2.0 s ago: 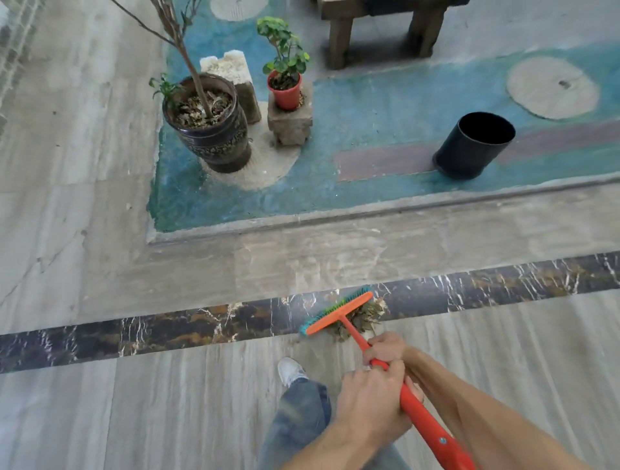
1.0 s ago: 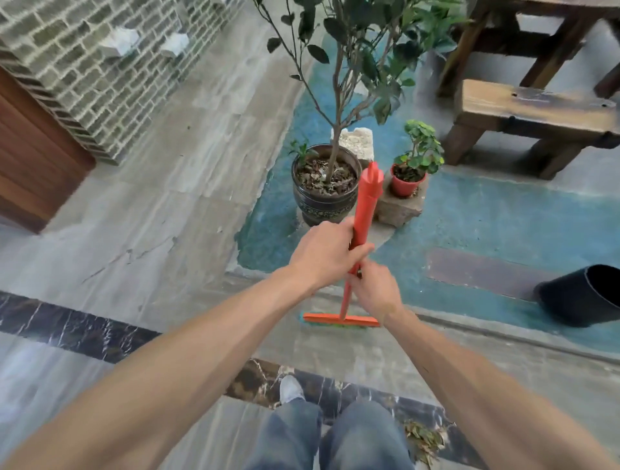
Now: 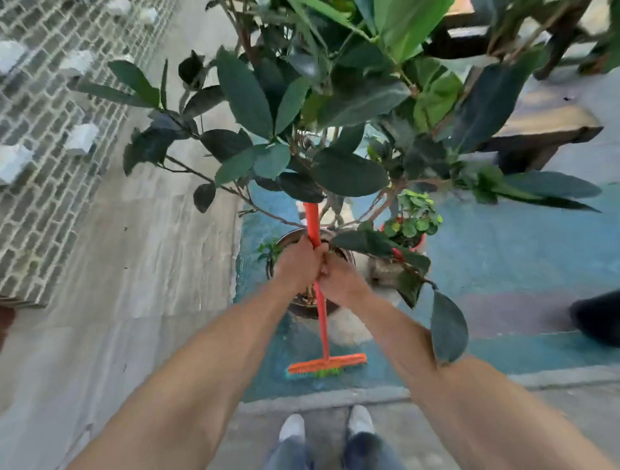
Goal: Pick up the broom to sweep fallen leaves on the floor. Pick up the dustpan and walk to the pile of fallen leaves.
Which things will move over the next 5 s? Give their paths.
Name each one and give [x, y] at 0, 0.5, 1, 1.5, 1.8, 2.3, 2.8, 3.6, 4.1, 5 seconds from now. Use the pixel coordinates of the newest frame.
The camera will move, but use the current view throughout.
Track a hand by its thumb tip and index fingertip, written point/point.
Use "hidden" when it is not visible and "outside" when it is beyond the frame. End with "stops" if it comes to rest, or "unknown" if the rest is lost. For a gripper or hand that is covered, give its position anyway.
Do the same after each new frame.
red broom with orange head: [319, 289] [300, 286] [369, 380] hidden hidden hidden hidden hidden hidden hidden
left hand: [320, 245]/[309, 250] [319, 264]/[321, 258] outside unknown
right hand: [319, 272]/[318, 266] [320, 286]/[325, 268] outside unknown

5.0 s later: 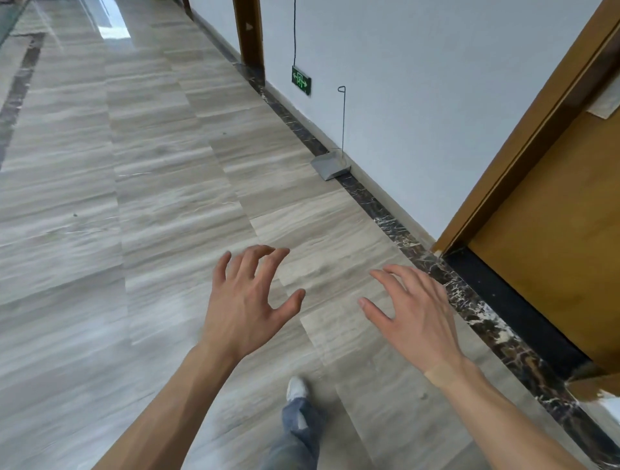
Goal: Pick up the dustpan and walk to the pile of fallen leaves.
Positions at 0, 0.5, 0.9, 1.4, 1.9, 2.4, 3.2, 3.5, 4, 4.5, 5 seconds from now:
metal dustpan with long wire handle: [331, 165] [331, 165] [331, 165] [331, 165] [331, 165] [331, 165] [327, 161] [328, 156] [330, 143] [355, 155] [343, 208]
left hand: [299, 290]/[283, 253] [315, 153]/[307, 136] [334, 92]/[327, 80] [326, 59]/[322, 50] [327, 37]/[324, 31] [334, 51]/[333, 51] [342, 90]/[339, 93] [342, 80]/[339, 85] [354, 44]/[356, 45] [361, 57]/[359, 63] [335, 100]/[334, 85]
right hand: [364, 302]/[374, 275] [357, 147]/[366, 133] [368, 94]/[374, 86] [353, 62]/[358, 56] [347, 40]/[350, 35] [348, 53]/[347, 52] [343, 89]/[343, 92] [343, 79]/[343, 81] [355, 50]/[351, 53] [380, 35]/[373, 38] [359, 57]/[347, 57]

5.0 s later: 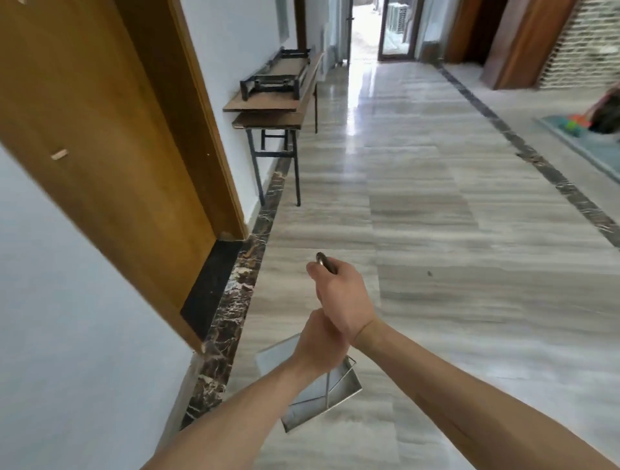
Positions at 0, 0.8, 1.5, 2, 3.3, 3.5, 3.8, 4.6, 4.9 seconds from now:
metal dustpan with long wire handle: [312, 384] [408, 271] [452, 200] [470, 157] [514, 92] [521, 85] [535, 81] [539, 114] [540, 114]
left hand: [343, 328]/[345, 322] [444, 197]/[435, 210] [482, 142]/[480, 142] [490, 116]/[486, 122] [530, 70]/[528, 73] [534, 69]/[534, 68] [543, 73]/[542, 72] [538, 110]/[537, 113] [535, 111]/[534, 115]
right hand: [311, 267]/[327, 285] [446, 163]/[452, 167] [494, 109]/[498, 112] [498, 85]/[502, 86] [539, 48]/[541, 49] [546, 46]/[548, 47] [556, 54]/[557, 54] [549, 97]/[550, 97] [545, 98]/[546, 97]

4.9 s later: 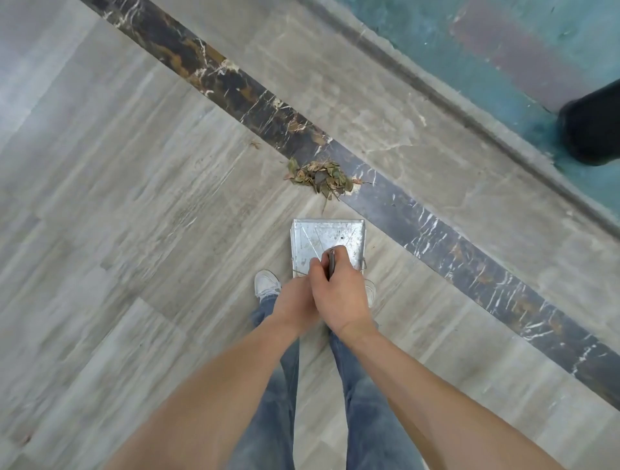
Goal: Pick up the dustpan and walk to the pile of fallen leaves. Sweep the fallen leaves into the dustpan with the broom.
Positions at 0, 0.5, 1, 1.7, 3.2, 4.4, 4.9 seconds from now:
left hand: [317, 289]/[320, 280] [311, 284]/[315, 280] [247, 251]/[251, 235] unknown
right hand: [316, 260]/[323, 268] [313, 258]/[319, 266] [298, 232]/[305, 236] unknown

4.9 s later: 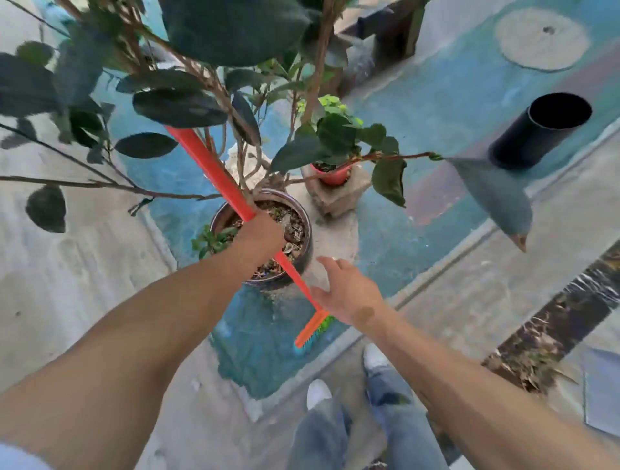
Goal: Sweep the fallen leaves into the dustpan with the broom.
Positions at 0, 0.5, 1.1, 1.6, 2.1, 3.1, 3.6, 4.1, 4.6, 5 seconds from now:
red broom with orange head: [275, 252] [384, 284] outside outside hidden outside outside outside outside outside
left hand: [257, 243]/[259, 242] [398, 312]/[389, 312] outside unknown
right hand: [314, 285]/[319, 258] [408, 341]/[422, 325] outside unknown

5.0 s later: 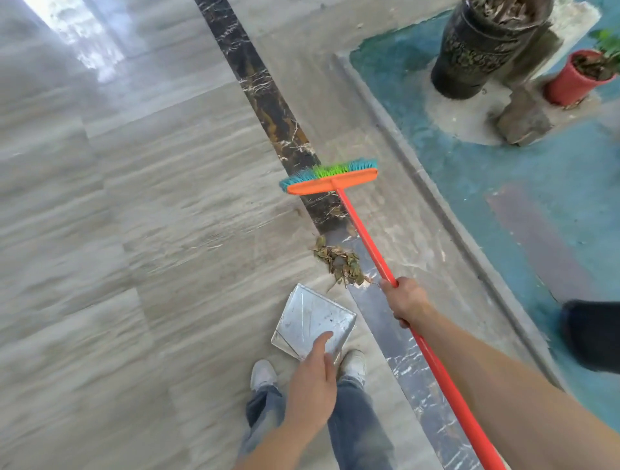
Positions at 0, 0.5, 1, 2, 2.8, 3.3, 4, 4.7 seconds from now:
red broom with orange head: [395, 288] [357, 265] [396, 338] [420, 343] [373, 441] [442, 360] [410, 313] [336, 430]
metal dustpan with long wire handle: [313, 325] [315, 326] [316, 325] [306, 329] [298, 331] [297, 317] [279, 317] [278, 323]
pile of fallen leaves: [340, 263] [340, 263] [347, 269] [349, 280] [301, 338] [294, 329] [279, 324] [273, 331]
left hand: [331, 357]/[338, 339] [331, 351]/[332, 355] [323, 337]/[329, 350] [327, 285]/[324, 293] [298, 321]/[293, 337] [297, 316]/[287, 333] [266, 308]/[259, 317] [256, 310]/[244, 322]
right hand: [384, 280]/[389, 295] [351, 258]/[346, 257] [404, 348]/[397, 342] [420, 331]/[415, 333] [391, 458]/[377, 436] [436, 349]/[429, 346] [411, 312]/[403, 303] [351, 459]/[345, 426]

